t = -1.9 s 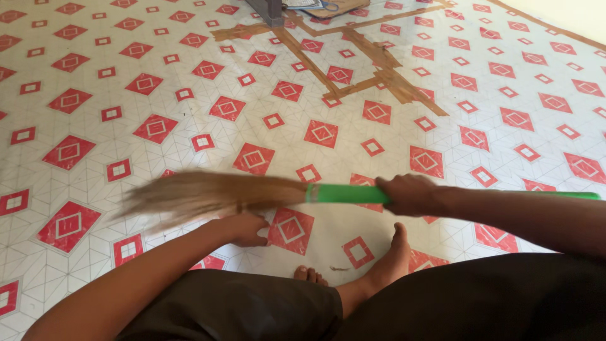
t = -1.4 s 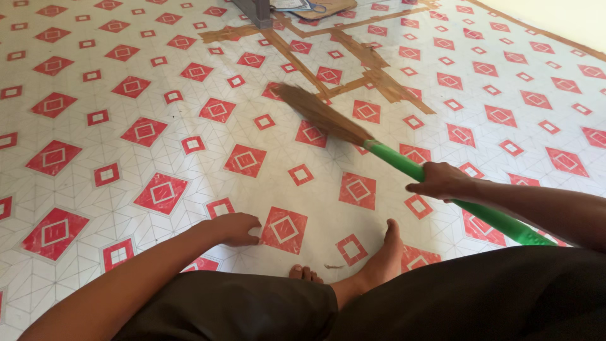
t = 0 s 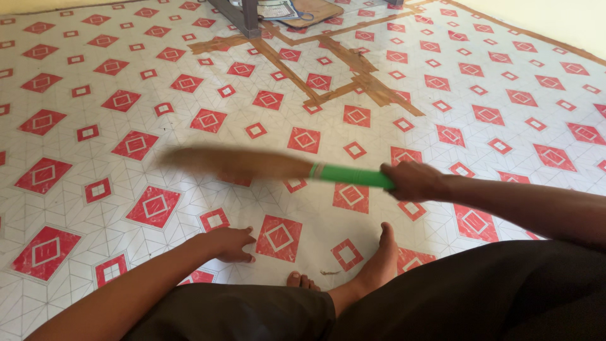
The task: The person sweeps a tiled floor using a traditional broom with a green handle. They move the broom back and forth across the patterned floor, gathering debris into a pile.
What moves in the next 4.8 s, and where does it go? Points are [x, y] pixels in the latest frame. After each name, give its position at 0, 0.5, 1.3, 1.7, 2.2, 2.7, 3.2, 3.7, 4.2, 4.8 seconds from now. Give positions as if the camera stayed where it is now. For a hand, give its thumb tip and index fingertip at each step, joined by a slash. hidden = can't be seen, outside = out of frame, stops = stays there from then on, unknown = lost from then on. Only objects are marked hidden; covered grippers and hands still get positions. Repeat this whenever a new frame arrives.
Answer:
grass broom with green handle: [327, 172] [351, 170] [300, 205] [349, 159] [309, 170] [238, 199] [228, 223] [183, 250] [169, 224] [156, 191]
left hand: [251, 261]/[253, 240] [249, 261]/[253, 239] [245, 261]/[249, 238] [239, 259]/[237, 239] [232, 252]/[226, 232] [204, 262]/[197, 242] [187, 291]/[180, 269] [139, 332]/[130, 308] outside/[125, 322] outside/[105, 337]
right hand: [389, 191]/[389, 179] [415, 195]/[410, 188] [367, 213]/[362, 200] [411, 186]/[408, 179] [364, 194]/[366, 182] [304, 208]/[301, 193] [299, 219]/[291, 203] [258, 232]/[252, 219] [238, 199]/[231, 190] [221, 204]/[228, 193]

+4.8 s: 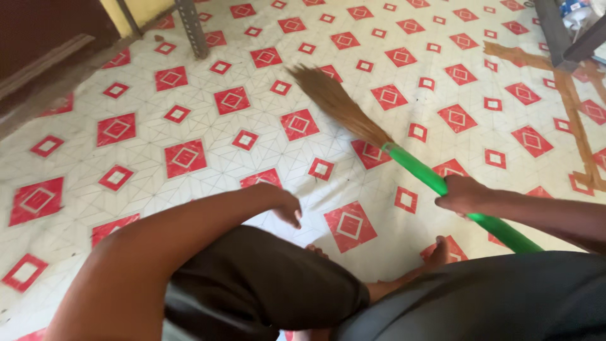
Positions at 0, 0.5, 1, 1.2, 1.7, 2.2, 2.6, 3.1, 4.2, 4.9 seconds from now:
grass broom with green handle: [397, 153] [389, 181] [393, 195] [414, 187] [500, 152] [389, 188] [433, 169] [439, 134] [433, 137] [456, 154]
left hand: [296, 229]/[298, 217] [311, 210]/[311, 193] [298, 236]/[314, 203] [293, 239]/[316, 201] [274, 237]/[313, 203] [271, 236]/[311, 203] [269, 236]/[311, 206] [270, 236]/[311, 206] [270, 234]/[308, 204] [270, 231]/[307, 203]
right hand: [437, 201]/[447, 197] [463, 212]/[457, 197] [447, 220]/[460, 213] [463, 215]/[478, 216] [506, 181]/[520, 212] [441, 209]/[456, 201] [473, 198]/[493, 198] [475, 177]/[491, 179] [469, 179]/[486, 184] [482, 186]/[506, 203]

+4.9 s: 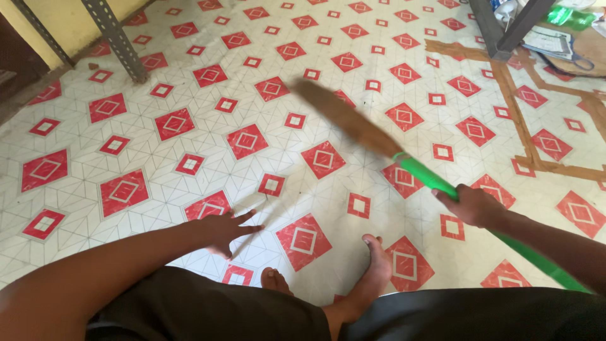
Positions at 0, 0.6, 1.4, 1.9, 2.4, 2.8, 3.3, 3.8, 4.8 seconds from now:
grass broom with green handle: [407, 162] [337, 197] [383, 142] [277, 181] [295, 152] [291, 94] [134, 240] [182, 164] outside
left hand: [225, 262]/[264, 227] [224, 261]/[265, 225] [213, 256]/[233, 223] [220, 224]/[232, 202] [184, 235]/[198, 205] [143, 238]/[139, 217] [153, 294]/[156, 278] [90, 335]/[81, 305] outside
right hand: [433, 193]/[458, 207] [388, 218]/[402, 204] [404, 172]/[428, 195] [321, 192]/[337, 174] [332, 170]/[348, 162] [302, 116]/[328, 139] [200, 241]/[220, 217] [225, 177]/[244, 167] [58, 322]/[65, 285]

